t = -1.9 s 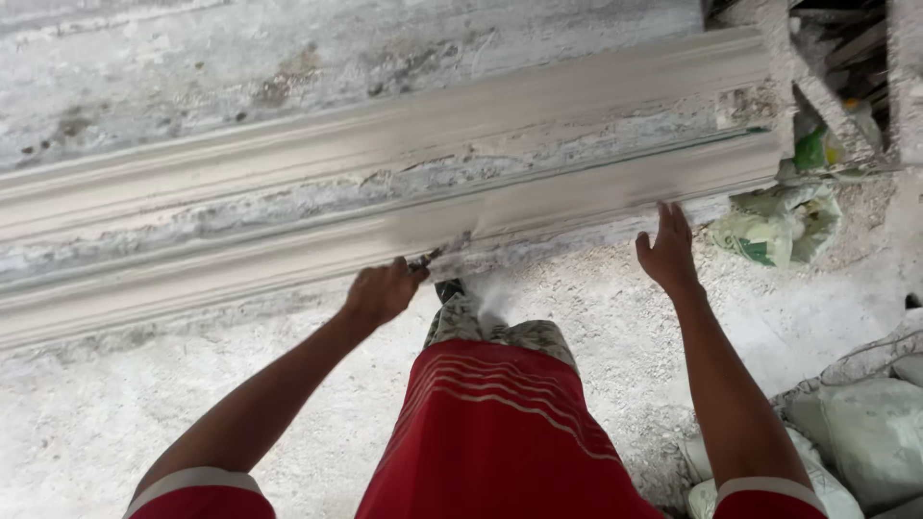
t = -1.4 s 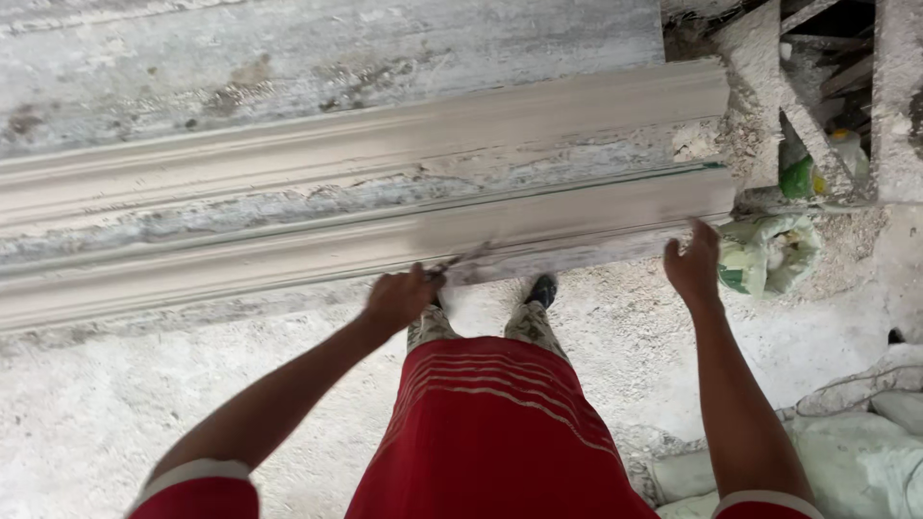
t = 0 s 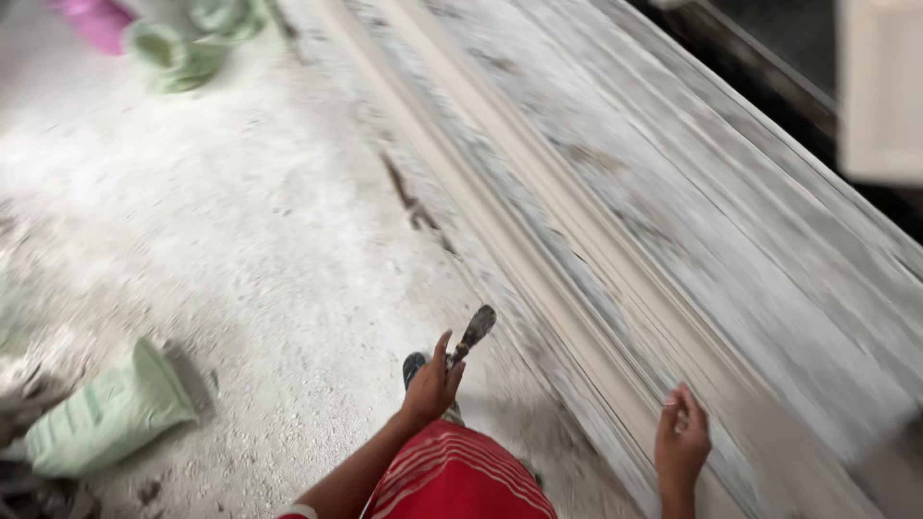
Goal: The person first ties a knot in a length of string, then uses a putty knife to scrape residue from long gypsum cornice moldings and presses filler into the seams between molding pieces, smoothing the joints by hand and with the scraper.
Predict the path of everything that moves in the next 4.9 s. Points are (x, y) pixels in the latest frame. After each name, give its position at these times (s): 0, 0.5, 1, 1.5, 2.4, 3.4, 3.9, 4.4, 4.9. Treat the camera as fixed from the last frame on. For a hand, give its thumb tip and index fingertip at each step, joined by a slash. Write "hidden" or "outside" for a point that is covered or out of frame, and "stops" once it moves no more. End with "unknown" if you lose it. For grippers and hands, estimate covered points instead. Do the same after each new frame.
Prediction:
metal putty knife: (467, 340) (302, 283) (286, 206) (285, 57) outside outside outside outside outside
left hand: (463, 365)/(448, 328) (305, 304)/(296, 293) (290, 210)/(291, 213) (282, 57)/(295, 74) outside (326, 0)/(330, 2) (319, 9)/(326, 5) (329, 5)/(333, 10) (321, 4)/(323, 4)
right hand: (673, 399)/(683, 386) (416, 258)/(417, 251) (388, 173)/(396, 185) (336, 61)/(338, 57) outside outside outside outside outside

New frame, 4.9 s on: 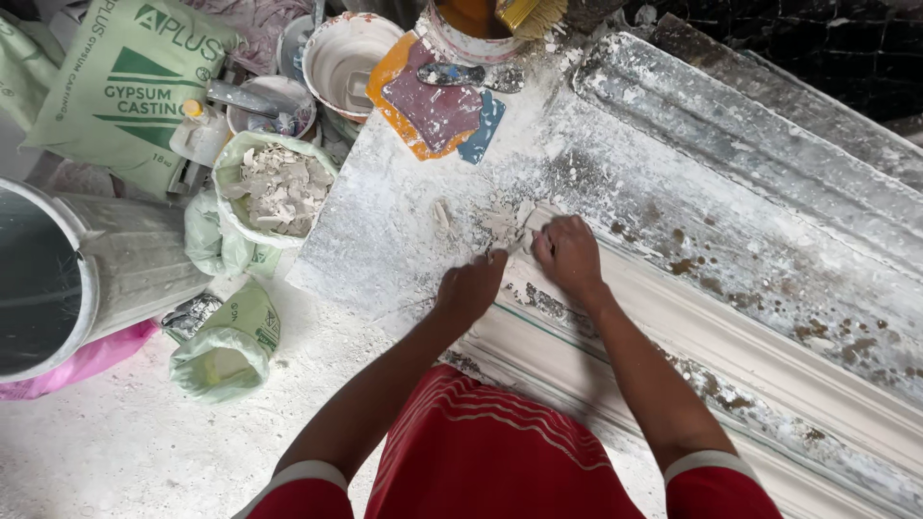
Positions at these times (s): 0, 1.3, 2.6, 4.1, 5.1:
metal putty knife: (505, 244) (490, 258) (517, 210) (567, 233) (618, 276)
left hand: (492, 271)/(489, 263) (488, 265)/(483, 263) (525, 223)/(522, 215) (550, 269)/(526, 238) (608, 280)/(614, 271)
right hand: (538, 236)/(548, 242) (527, 243)/(541, 248) (540, 277)/(563, 238) (570, 269)/(576, 239) (694, 395)/(723, 384)

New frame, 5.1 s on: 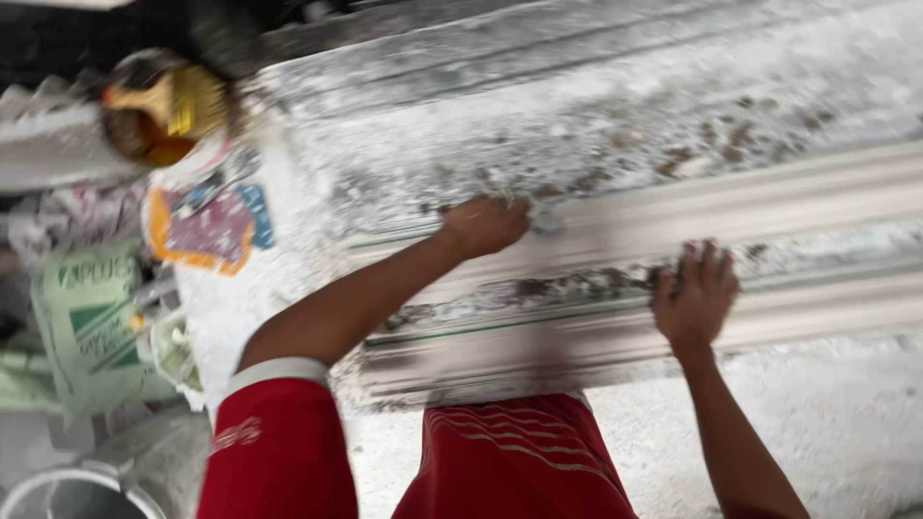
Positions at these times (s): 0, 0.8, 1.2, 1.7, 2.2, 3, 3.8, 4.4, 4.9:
metal putty knife: (522, 218) (773, 149) outside outside outside outside outside (860, 368) (738, 379)
left hand: (513, 228)/(517, 215) (778, 171)/(767, 144) outside outside outside outside outside (896, 378)/(855, 374) (769, 385)/(734, 383)
right hand: (668, 271)/(691, 242) (913, 242)/outside outside outside outside outside outside outside (829, 235)/(804, 216)

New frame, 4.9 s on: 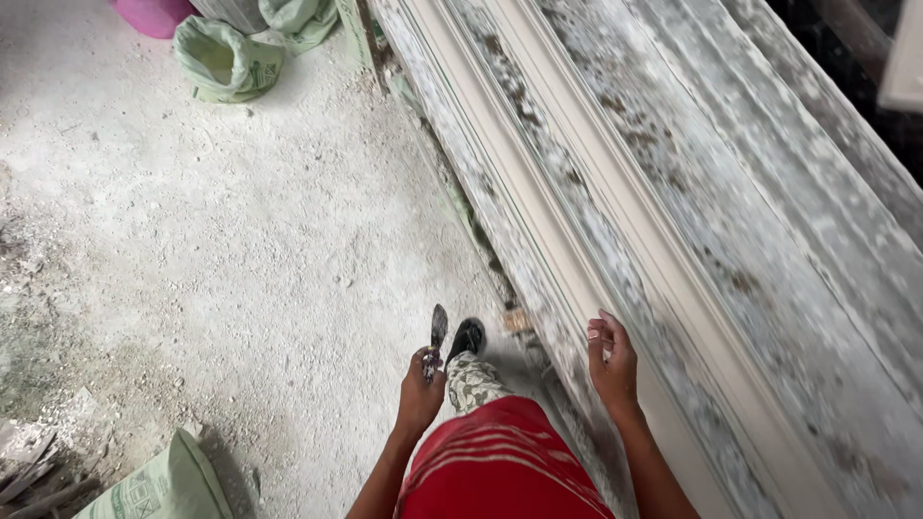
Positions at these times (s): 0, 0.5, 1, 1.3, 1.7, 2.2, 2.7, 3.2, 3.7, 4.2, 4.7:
metal putty knife: (436, 342) (454, 119) (486, 56) (478, 48) (471, 36) (472, 48) (477, 59) (467, 45) (462, 40) (463, 35) (464, 31)
left hand: (439, 366)/(430, 345) (455, 145)/(444, 114) (503, 97)/(486, 74) (492, 88)/(478, 68) (486, 77)/(472, 50) (482, 86)/(473, 59) (482, 79)/(472, 46) (467, 67)/(462, 41) (461, 68)/(458, 40) (463, 62)/(457, 34) (463, 56)/(462, 31)
right hand: (592, 330)/(598, 308) (592, 174)/(616, 155) (603, 225)/(627, 209) (605, 228)/(629, 214) (601, 221)/(624, 210) (597, 225)/(621, 212) (596, 218)/(619, 205) (577, 160)/(593, 152) (578, 165)/(594, 159) (580, 159)/(595, 151) (582, 159)/(597, 151)

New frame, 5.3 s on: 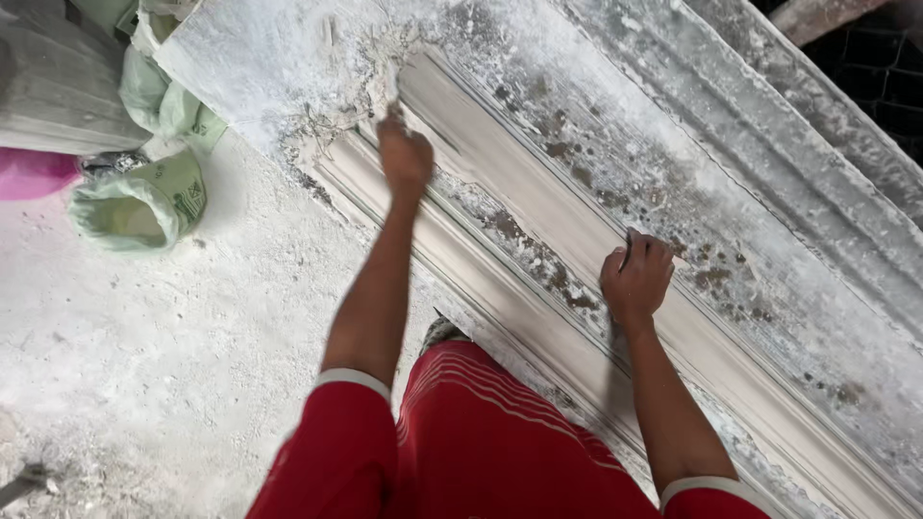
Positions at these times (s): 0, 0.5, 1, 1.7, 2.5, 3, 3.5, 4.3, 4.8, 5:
metal putty knife: (392, 98) (441, 194) (419, 139) (431, 147) (479, 194) (479, 201) (465, 192) (532, 255) (560, 277) (502, 224)
left hand: (416, 141)/(408, 124) (424, 224)/(420, 200) (391, 147)/(410, 149) (405, 163)/(432, 162) (434, 185)/(459, 187) (435, 201)/(468, 202) (420, 184)/(456, 192) (503, 259)/(523, 258) (529, 280)/(537, 277) (463, 220)/(485, 225)
right hand: (618, 247)/(629, 228) (619, 247)/(629, 225) (577, 319)/(610, 308) (576, 325)/(608, 310) (575, 330)/(606, 316) (572, 331)/(603, 317) (569, 329)/(601, 316) (563, 327)/(595, 313) stops

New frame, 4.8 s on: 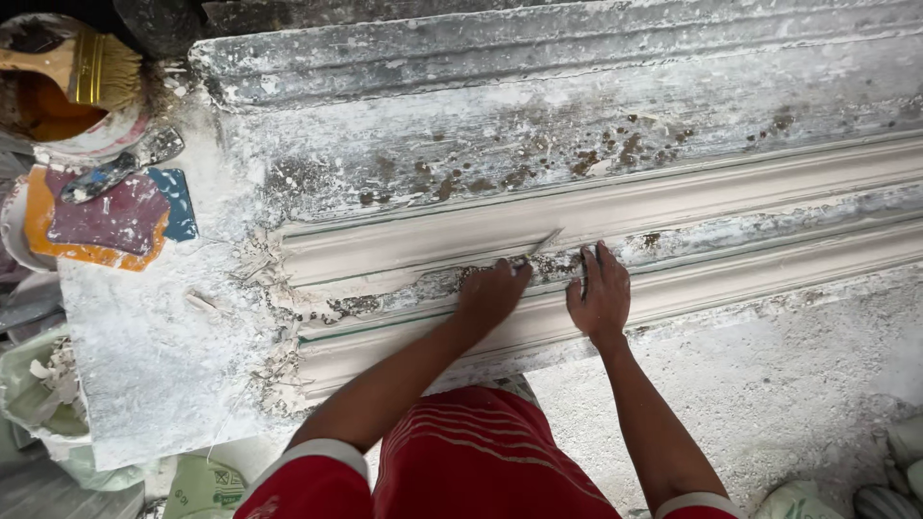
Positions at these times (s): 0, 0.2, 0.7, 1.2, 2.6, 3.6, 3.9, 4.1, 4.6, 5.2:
metal putty knife: (535, 249) (459, 261) (515, 244) (508, 244) (596, 236) (557, 248) (517, 255) (501, 258) (556, 244) (564, 240)
left hand: (518, 275)/(521, 266) (432, 290)/(449, 275) (493, 275)/(508, 257) (498, 279)/(501, 259) (579, 261)/(591, 245) (536, 275)/(554, 255) (493, 292)/(508, 267) (479, 292)/(501, 266) (546, 269)/(553, 250) (551, 272)/(557, 256)
right hand: (577, 279)/(586, 248) (573, 279)/(583, 249) (579, 279)/(580, 256) (688, 233)/(703, 207) (679, 240)/(699, 209) (681, 245)/(695, 217) (681, 243)/(695, 215) (682, 240)/(698, 211) (679, 239)/(697, 210) (713, 244)/(733, 218)

